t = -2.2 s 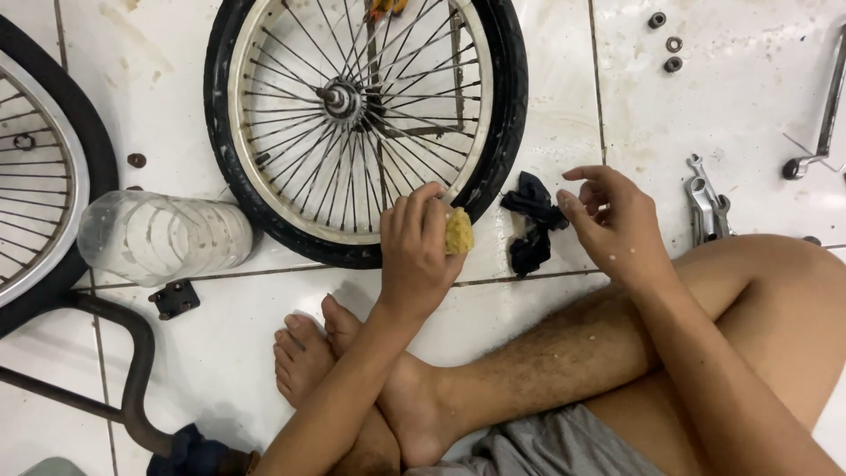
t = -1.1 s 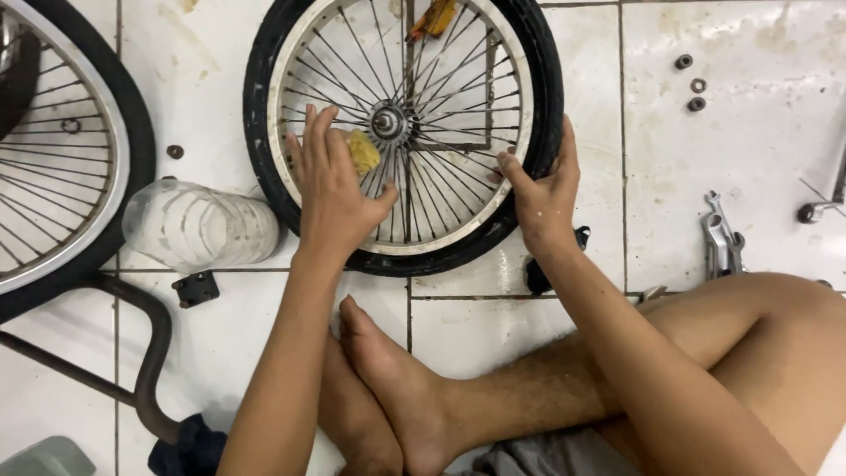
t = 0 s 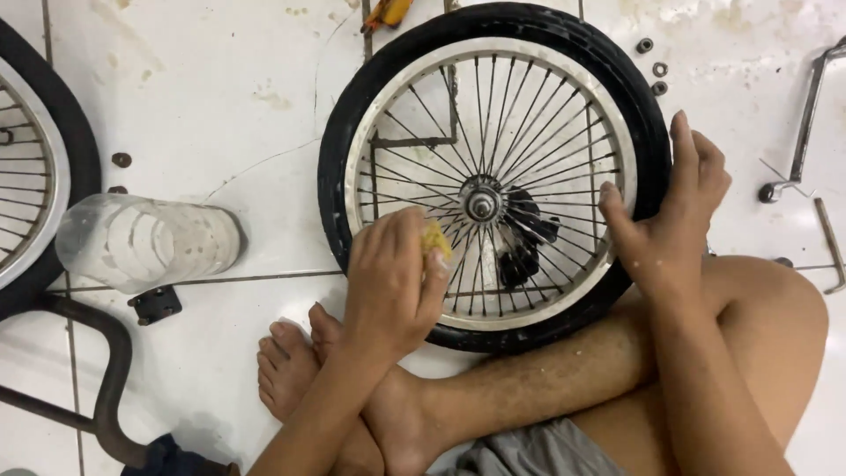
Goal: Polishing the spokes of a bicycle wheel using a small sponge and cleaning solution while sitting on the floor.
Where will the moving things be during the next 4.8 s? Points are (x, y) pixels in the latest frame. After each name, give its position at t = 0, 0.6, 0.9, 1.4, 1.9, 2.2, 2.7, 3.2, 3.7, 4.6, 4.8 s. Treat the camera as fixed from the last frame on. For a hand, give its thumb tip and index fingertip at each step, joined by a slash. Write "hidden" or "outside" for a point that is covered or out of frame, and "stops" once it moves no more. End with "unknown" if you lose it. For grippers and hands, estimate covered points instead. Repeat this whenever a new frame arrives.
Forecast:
small bicycle wheel with black tire and cream-silver rim: (485, 196) (468, 183) (477, 185) (474, 192) (476, 194) (464, 178) (484, 183) stops
small yellow sponge: (435, 241) (497, 254) (499, 260) (542, 242) (584, 225) (523, 247) (582, 216) (529, 241) (495, 272) (516, 253) (583, 214)
left hand: (436, 257)/(428, 216) (469, 283)/(454, 250) (448, 270)/(391, 188) (440, 282)/(388, 215) (460, 288)/(400, 239) (444, 261)/(395, 226) (471, 273)/(420, 226) (455, 270)/(414, 207) (481, 279)/(433, 236) (412, 242)/(389, 203) (427, 248)/(398, 208)
right hand: (611, 191)/(679, 115) (500, 275)/(489, 246) (507, 280)/(490, 261) (502, 299)/(486, 282) (588, 238)/(583, 219) (536, 259)/(524, 245) (575, 231)/(577, 213) (537, 259)/(530, 249) (503, 286)/(497, 282) (531, 271)/(528, 257) (591, 228)/(592, 218)

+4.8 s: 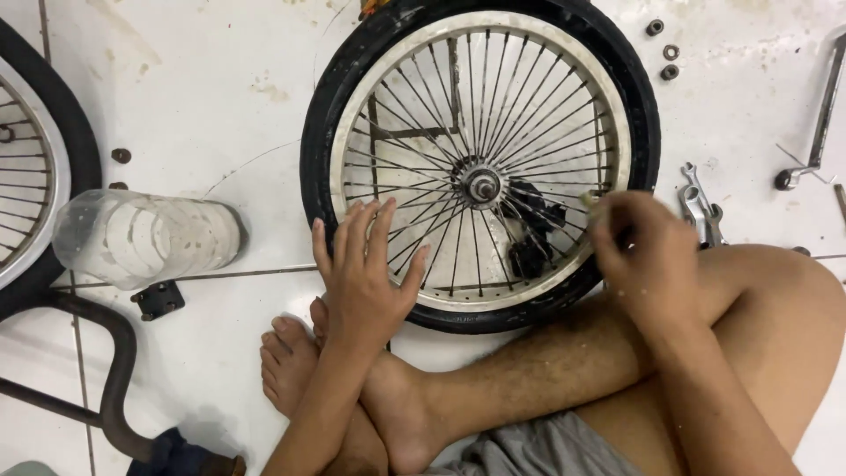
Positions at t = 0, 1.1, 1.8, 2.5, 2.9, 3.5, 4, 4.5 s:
small bicycle wheel with black tire and cream-silver rim: (480, 180) (475, 199) (482, 198) (465, 201) (487, 197) (483, 201) (506, 190) (487, 198)
small yellow sponge: (592, 204) (502, 256) (535, 237) (531, 247) (601, 200) (571, 208) (564, 223) (597, 206)
left hand: (426, 244)/(395, 203) (441, 251)/(408, 236) (452, 254)/(397, 190) (470, 266)/(409, 234) (437, 248)/(423, 251) (446, 248)/(419, 215) (460, 247)/(445, 234) (426, 242)/(415, 228)
right hand: (600, 219)/(602, 208) (514, 264)/(514, 248) (545, 256)/(543, 249) (537, 259)/(529, 258) (602, 206)/(610, 197) (569, 223)/(567, 213) (577, 230)/(575, 222) (606, 218)/(611, 208)

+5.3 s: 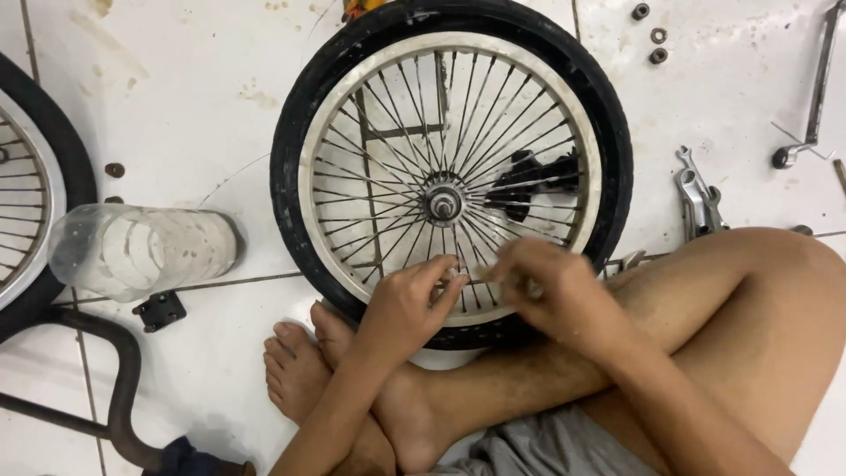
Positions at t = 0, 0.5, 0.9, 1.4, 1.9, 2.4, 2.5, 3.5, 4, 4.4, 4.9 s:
small bicycle wheel with black tire and cream-silver rim: (446, 197) (453, 191) (466, 189) (468, 188) (467, 191) (461, 197) (461, 197) (454, 193) (461, 193) (471, 183) (456, 188)
small yellow sponge: (492, 272) (510, 245) (516, 260) (563, 202) (510, 218) (510, 235) (510, 235) (505, 230) (535, 240) (558, 199) (490, 255)
left hand: (459, 277)/(455, 261) (467, 277)/(470, 262) (430, 240)/(403, 201) (452, 245)/(418, 207) (455, 258)/(447, 247) (465, 263)/(456, 257) (466, 262)/(456, 257) (470, 266)/(451, 255) (479, 266)/(459, 257) (499, 260)/(478, 248) (472, 276)/(478, 252)
right hand: (502, 290)/(507, 281) (518, 256)/(518, 249) (530, 272)/(524, 265) (571, 222)/(571, 208) (518, 231)/(520, 238) (509, 244)/(509, 240) (508, 243)/(508, 235) (507, 242)/(492, 211) (538, 248)/(532, 230) (540, 212)/(547, 207) (503, 262)/(504, 268)

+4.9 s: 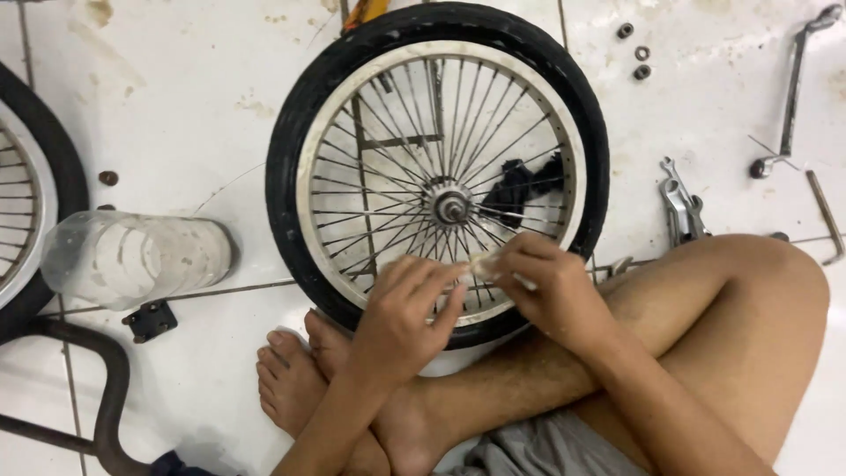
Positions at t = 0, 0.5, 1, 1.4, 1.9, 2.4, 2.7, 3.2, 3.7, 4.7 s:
small bicycle wheel with black tire and cream-silver rim: (448, 201) (441, 203) (448, 189) (427, 185) stops
small yellow sponge: (482, 267) (494, 271) (532, 228) (536, 203) (464, 282) (492, 292) (413, 330) hidden hidden hidden
clear cut plastic bottle of cleaning solution: (137, 258) (137, 258) (137, 258) (132, 292) (139, 276) (408, 346) (377, 343) (342, 318) (343, 319) (381, 336)
left hand: (464, 288)/(470, 264) (445, 287)/(399, 213) (403, 273)/(357, 226) (186, 303)/(33, 279) (183, 289)/(58, 249) (431, 379)/(404, 301) (412, 377)/(391, 298) (402, 393)/(404, 315) (408, 386)/(394, 300) (408, 384)/(377, 292)
right hand: (495, 274)/(497, 280) (505, 277)/(503, 278) (542, 234)/(541, 234) (543, 217)/(549, 208) (466, 289)/(468, 282) (504, 318)/(490, 291) (448, 386)/(419, 336) (456, 374)/(444, 342) (453, 459)/(437, 432) (424, 383)/(394, 379)

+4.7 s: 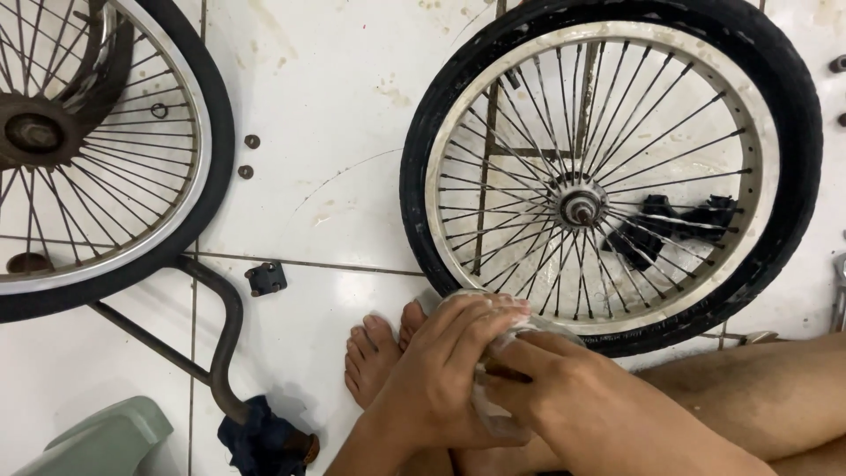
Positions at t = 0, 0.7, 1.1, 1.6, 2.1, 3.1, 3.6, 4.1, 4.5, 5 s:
small bicycle wheel with black tire and cream-silver rim: (584, 198) (584, 198) (584, 198) (584, 198) (584, 198) (613, 215) (645, 213) (613, 215) (614, 214) (702, 228)
small yellow sponge: hidden (510, 344) (513, 337) (693, 296) (748, 248) (819, 245) (746, 255) (765, 262) (778, 267) hidden
clear cut plastic bottle of cleaning solution: (509, 357) (506, 357) (502, 352) (452, 330) (331, 269) (318, 259) stops
left hand: (531, 419)/(524, 312) (539, 396)/(501, 295) (537, 397)/(487, 294) (498, 360)/(420, 272) (372, 284)/(272, 235) (561, 361)/(514, 265) (563, 384)/(577, 333) (567, 382)/(542, 312) (504, 408)/(527, 360) (398, 330)/(446, 273)
right hand: (537, 418)/(502, 403) (539, 420)/(494, 351) (541, 395)/(509, 351) (683, 315)/(672, 276) (748, 265)/(751, 231) (822, 275)/(824, 245) (754, 282)/(745, 262) (694, 300)/(692, 288) (790, 288)/(786, 262) (776, 293)/(761, 290)

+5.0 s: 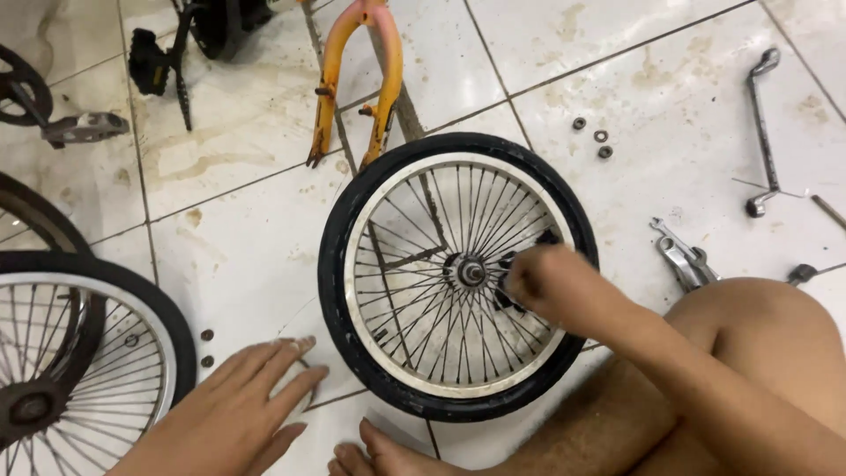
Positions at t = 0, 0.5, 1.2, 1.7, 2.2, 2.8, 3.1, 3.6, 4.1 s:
small bicycle wheel with black tire and cream-silver rim: (465, 272) (448, 279) (438, 258) (433, 259) (429, 262) (425, 278) stops
small yellow sponge: hidden hidden hidden (502, 302) (532, 280) (542, 238) hidden hidden hidden
left hand: (298, 427)/(317, 370) (378, 326)/(388, 259) (403, 321)/(378, 255) (420, 334)/(374, 289) (406, 339)/(377, 294) (362, 331)/(369, 279) (376, 336)/(368, 285) (397, 336)/(375, 293) (399, 345)/(378, 285)
right hand: (524, 292)/(517, 294) (520, 319)/(518, 313) (502, 291)/(498, 278) (504, 316)/(495, 310) (540, 287)/(536, 284) (547, 251)/(542, 239) (490, 318)/(485, 319) (465, 303)/(462, 301) (487, 268)/(478, 271)

